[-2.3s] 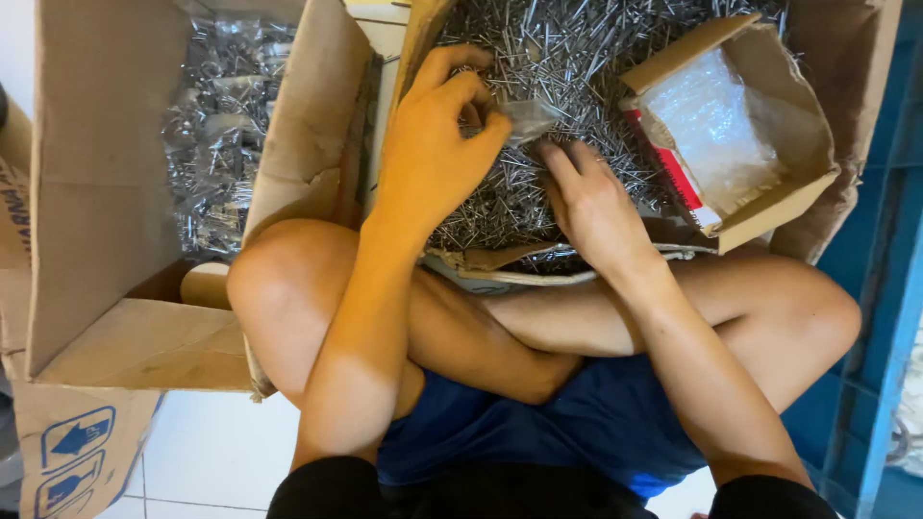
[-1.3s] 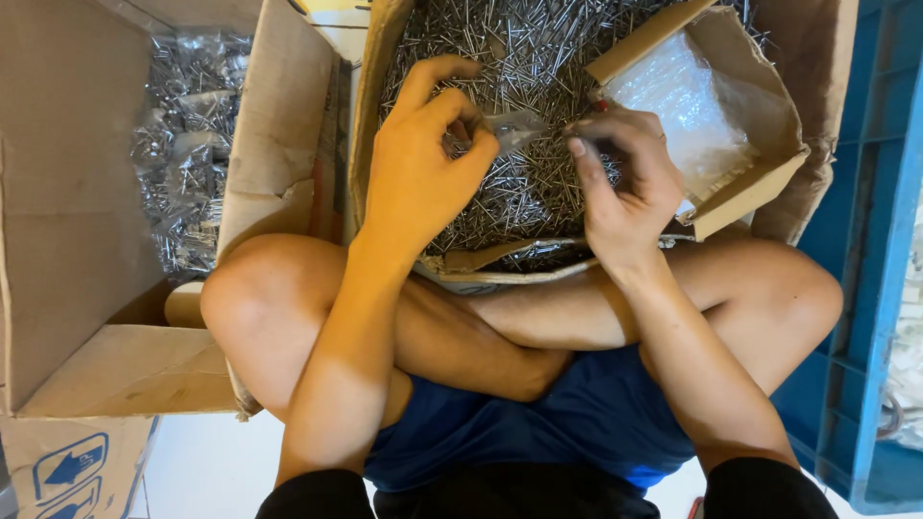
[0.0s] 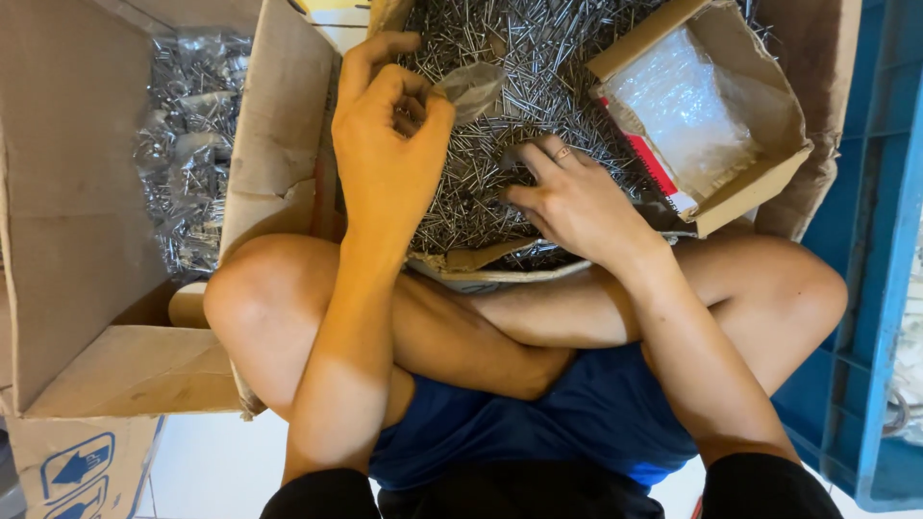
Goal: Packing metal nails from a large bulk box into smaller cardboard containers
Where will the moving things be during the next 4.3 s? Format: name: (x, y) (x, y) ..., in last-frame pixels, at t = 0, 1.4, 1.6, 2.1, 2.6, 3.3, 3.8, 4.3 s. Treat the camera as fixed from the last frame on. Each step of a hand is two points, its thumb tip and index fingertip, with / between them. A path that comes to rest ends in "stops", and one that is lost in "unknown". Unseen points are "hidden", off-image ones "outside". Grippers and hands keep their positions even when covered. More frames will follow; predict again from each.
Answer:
small clear plastic bag: (469, 91) (466, 94) (472, 95) (476, 96) (478, 98) (478, 98) (478, 97) (486, 99)
single metal nail: hidden hidden (532, 179) (549, 171) (538, 168) (537, 154) (555, 129) (565, 63)
left hand: (432, 102)/(434, 109) (429, 106)/(433, 113) (438, 104)/(437, 113) (439, 106)/(440, 113) (442, 107)/(443, 114) (440, 107)/(442, 114) (440, 105)/(442, 115) (452, 108)/(454, 115)
right hand: (524, 208)/(511, 197) (531, 170)/(529, 166) (544, 164)/(545, 165) (546, 157)/(544, 144) (539, 174)/(533, 146) (536, 169)/(536, 149) (553, 144)/(549, 125) (556, 91)/(561, 64)

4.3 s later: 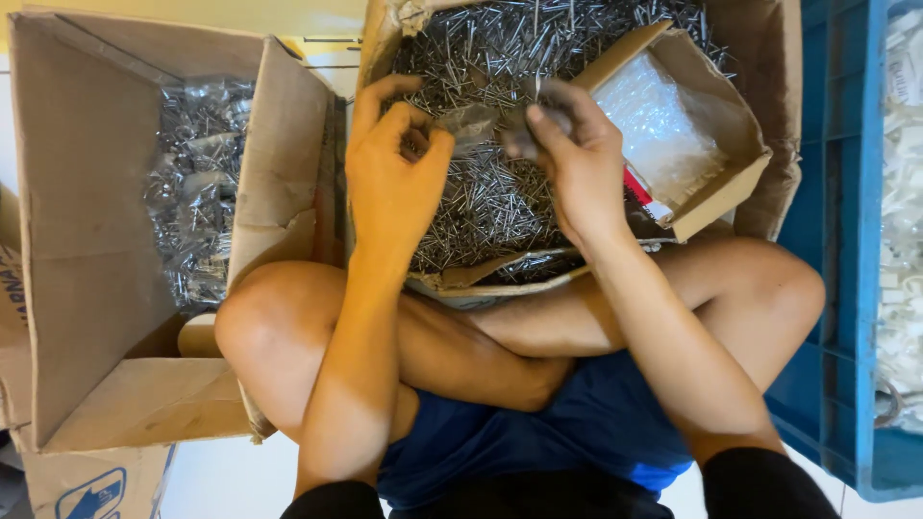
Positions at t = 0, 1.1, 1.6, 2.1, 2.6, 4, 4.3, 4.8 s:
small clear plastic bag: (467, 127) (464, 128) (465, 127) (465, 128) (467, 128) (476, 137) (490, 138) (497, 142)
small red-sided cardboard box of plastic bags: (675, 133) (709, 119) (704, 109) stops
single metal nail: (537, 91) (575, 13) (560, 29) (553, 10) outside hidden hidden hidden
left hand: (437, 136)/(439, 143) (431, 136)/(430, 143) (432, 137)/(434, 145) (433, 139)/(437, 145) (435, 140)/(436, 145) (447, 149)/(446, 157) (463, 150)/(457, 147) (471, 150)/(459, 159)
right hand: (531, 115)/(533, 92) (582, 34)/(574, 27) (556, 54)/(549, 50) (549, 24)/(540, 22) (553, 11)/outside (552, 75)/(537, 73) (520, 208)/(525, 164) (549, 166)/(544, 155)

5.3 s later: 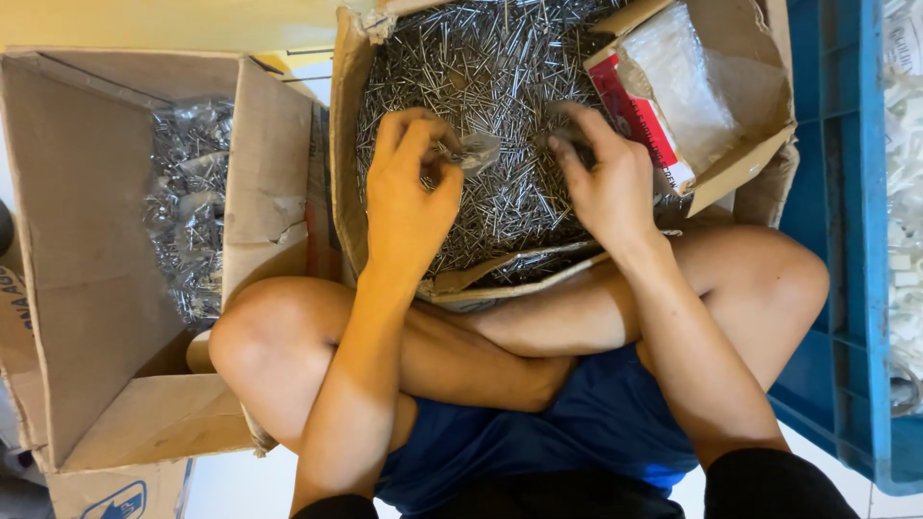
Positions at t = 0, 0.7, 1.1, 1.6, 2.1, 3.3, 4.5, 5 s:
small clear plastic bag: (475, 151) (490, 163) (497, 158) (442, 141) (425, 141) (466, 155) (485, 157) (482, 162)
pinch of metal nails: (549, 133) (500, 157) (501, 154) hidden hidden hidden hidden hidden
pinch of metal nails: hidden hidden hidden hidden hidden (515, 150) (483, 155) (483, 159)
left hand: (445, 167)/(452, 148) (479, 178)/(489, 140) (476, 171)/(491, 168) (412, 149)/(435, 131) (394, 146)/(414, 129) (432, 158)/(458, 142) (476, 171)/(495, 141) (463, 169)/(487, 159)
right hand: (555, 145)/(550, 105) (515, 166)/(503, 163) (531, 170)/(524, 167) (482, 218)/(489, 206) (474, 263)/(468, 219) (524, 152)/(529, 133) (502, 168)/(492, 155) (505, 175)/(500, 156)

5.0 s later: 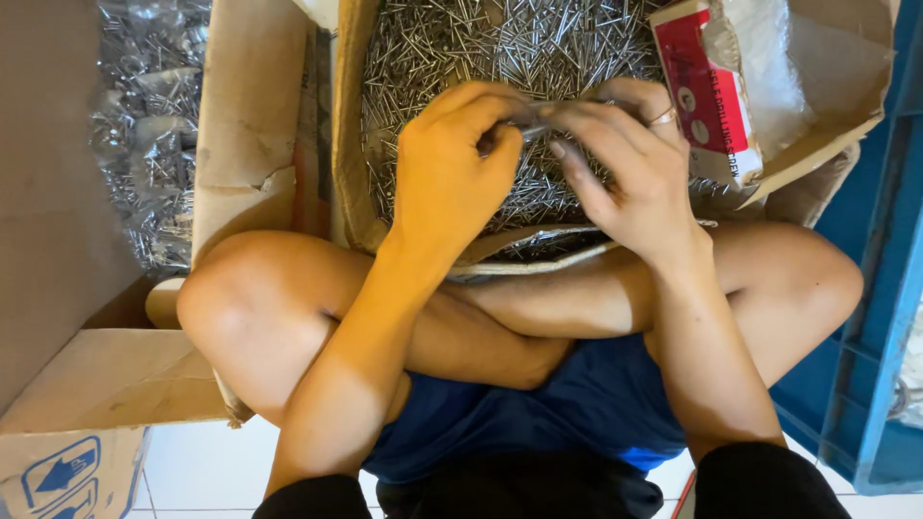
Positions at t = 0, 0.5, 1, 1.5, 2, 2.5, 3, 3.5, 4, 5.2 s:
small clear plastic bag: (531, 121) (489, 92) (498, 94) (512, 103) (549, 139) (563, 133) (535, 108) (530, 107) (530, 108) (501, 101)
pinch of metal nails: hidden hidden (580, 131) (607, 120) (573, 138) (572, 125) hidden hidden hidden hidden
left hand: (505, 127)/(535, 118) (446, 101)/(486, 83) (451, 100)/(493, 79) (467, 110)/(514, 90) (527, 142)/(560, 122) (532, 147)/(566, 121) (495, 117)/(528, 93) (493, 118)/(527, 96) (488, 120)/(525, 98) (470, 121)/(500, 92)
right hand: (558, 141)/(554, 117) (560, 175)/(603, 163) (580, 137)/(585, 129) (612, 130)/(620, 87) (595, 148)/(581, 138) (598, 144)/(588, 115) (603, 126)/(614, 115) (564, 165)/(589, 158) (578, 166)/(574, 168) outside

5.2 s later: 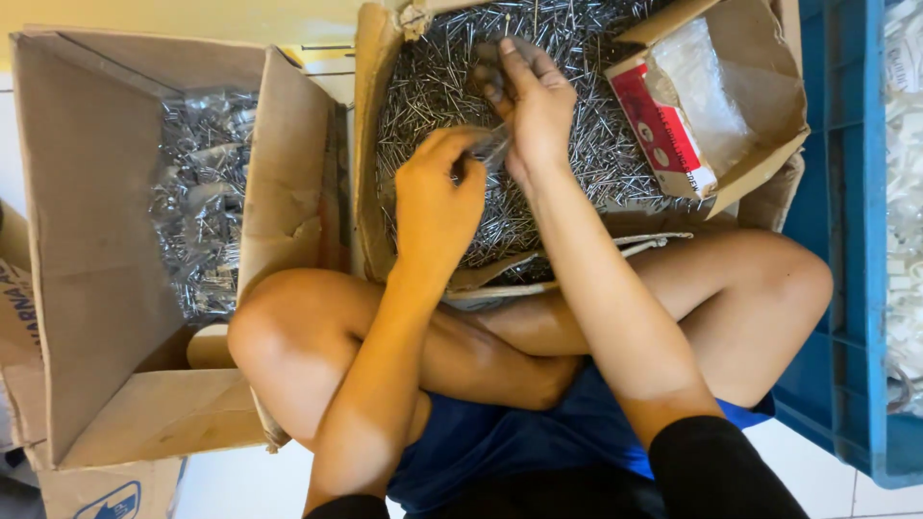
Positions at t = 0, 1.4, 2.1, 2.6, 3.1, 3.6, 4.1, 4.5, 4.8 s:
small clear plastic bag: (492, 144) (471, 142) (466, 139) (481, 147) (487, 151) (488, 149) (486, 150) (492, 150) (497, 150)
single metal nail: (508, 27) (498, 9) outside hidden hidden hidden hidden hidden hidden
left hand: (469, 161)/(491, 137) (457, 160)/(477, 132) (452, 158)/(472, 131) (454, 160)/(476, 133) (456, 163)/(485, 141) (455, 163)/(483, 140) (462, 166)/(485, 146) (467, 162)/(488, 141) (471, 157)/(494, 134)
right hand: (506, 52)/(499, 42) (503, 29)/(498, 21) (505, 7)/outside (499, 46)/(494, 38) (572, 91)/(581, 79) (577, 87)/(574, 88) (558, 99)/(560, 94) (586, 158)/(566, 155) (592, 165)/(575, 162)

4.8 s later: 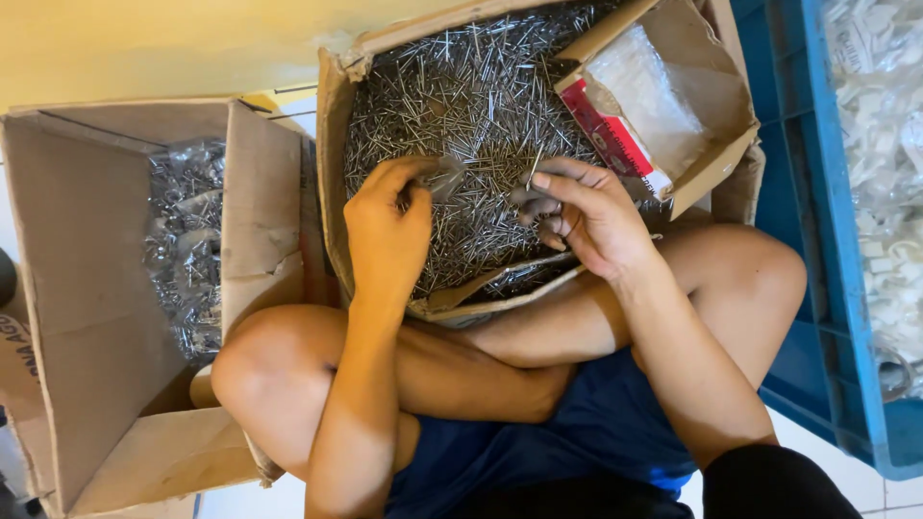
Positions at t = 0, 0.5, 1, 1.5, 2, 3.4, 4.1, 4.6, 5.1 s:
small clear plastic bag: (443, 177) (442, 177) (443, 178) (441, 179) (439, 180) (421, 177) stops
single metal nail: (535, 167) (531, 177) (515, 191) (520, 148) (500, 102) (459, 43) (454, 25) (455, 17) hidden
left hand: (418, 187)/(437, 163) (419, 189)/(436, 167) (417, 187)/(438, 167) (417, 190)/(438, 170) (411, 192)/(437, 170) (393, 193)/(419, 165) (390, 192)/(414, 169) stops
right hand: (540, 182)/(525, 180) (538, 182)/(530, 175) (532, 183)/(524, 181) (526, 161)/(522, 147) (504, 111)/(494, 103) (465, 64)/(457, 54) (462, 54)/(455, 39) (461, 43)/(456, 33) (458, 42)/(453, 41)

